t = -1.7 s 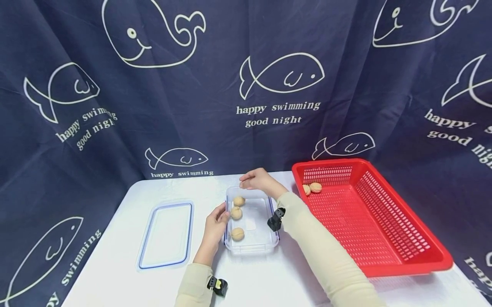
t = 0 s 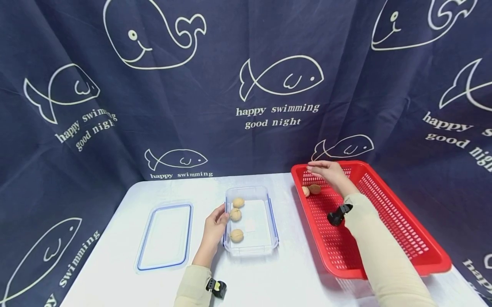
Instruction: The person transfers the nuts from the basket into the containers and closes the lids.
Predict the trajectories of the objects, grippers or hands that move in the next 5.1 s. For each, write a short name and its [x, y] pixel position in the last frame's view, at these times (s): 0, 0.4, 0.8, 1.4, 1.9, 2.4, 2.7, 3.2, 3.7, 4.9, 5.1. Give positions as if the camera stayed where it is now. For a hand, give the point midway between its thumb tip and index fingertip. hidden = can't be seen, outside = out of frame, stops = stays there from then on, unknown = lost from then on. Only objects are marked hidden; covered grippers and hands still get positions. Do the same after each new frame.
walnut: [314, 189] [314, 189] [314, 189] [314, 189] [315, 189] [316, 183] [316, 179] [305, 170] [281, 170] [239, 206] [238, 213]
right hand: [315, 166] [323, 176] [326, 187] [323, 190] [320, 190] [324, 184] [323, 178] [313, 168] [289, 171] [246, 208] [246, 214]

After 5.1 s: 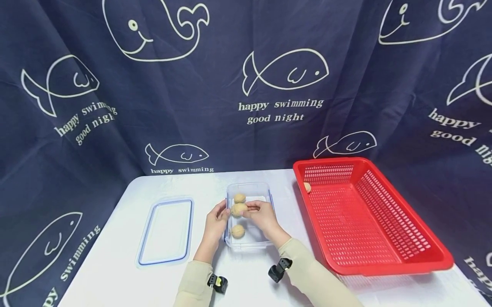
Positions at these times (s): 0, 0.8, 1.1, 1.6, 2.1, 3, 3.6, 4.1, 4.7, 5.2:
walnut: [240, 209] [240, 218] stops
right hand: [247, 210] [246, 220] [246, 220] [246, 209] [240, 170] [300, 147] [314, 159] [317, 174] [313, 185] [312, 189]

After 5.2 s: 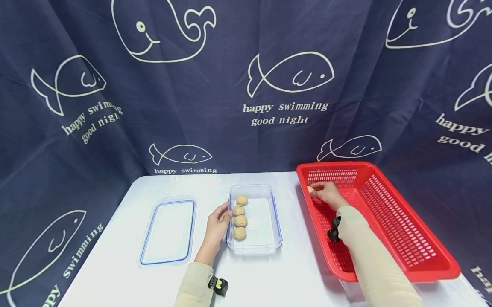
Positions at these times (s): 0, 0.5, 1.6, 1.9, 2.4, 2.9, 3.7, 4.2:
walnut: [311, 190] [312, 189] [309, 174] [303, 172] [289, 171] [266, 177] [249, 203] [251, 209]
right hand: [316, 192] [316, 190] [315, 173] [310, 172] [295, 171] [273, 177] [254, 203] [256, 210]

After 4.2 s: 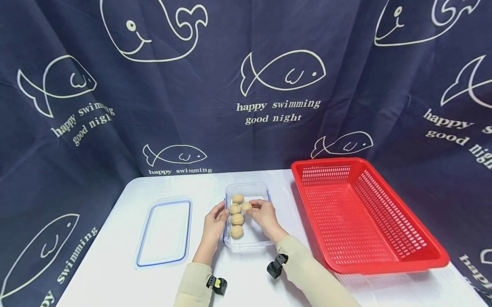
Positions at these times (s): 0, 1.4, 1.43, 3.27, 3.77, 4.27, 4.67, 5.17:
clear plastic lid with blue rim: [165, 232] [165, 232] [165, 232] [167, 231] [168, 231] [172, 223] [180, 215] [193, 200]
left hand: [231, 207] [228, 207] [228, 207] [150, 224] [151, 224] [153, 218] [159, 211] [171, 200]
right hand: [252, 208] [252, 211] [252, 211] [193, 240] [191, 244] [193, 234] [203, 224] [221, 207]

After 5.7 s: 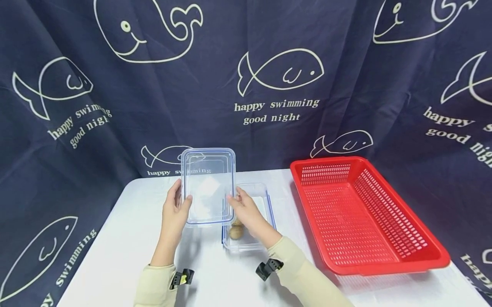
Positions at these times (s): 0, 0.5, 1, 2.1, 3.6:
clear plastic lid with blue rim: [208, 187] [225, 176] [229, 183] [242, 211] [248, 214]
left hand: [187, 189] [199, 181] [202, 183] [222, 199] [224, 209]
right hand: [237, 192] [258, 180] [268, 179] [267, 195] [276, 205]

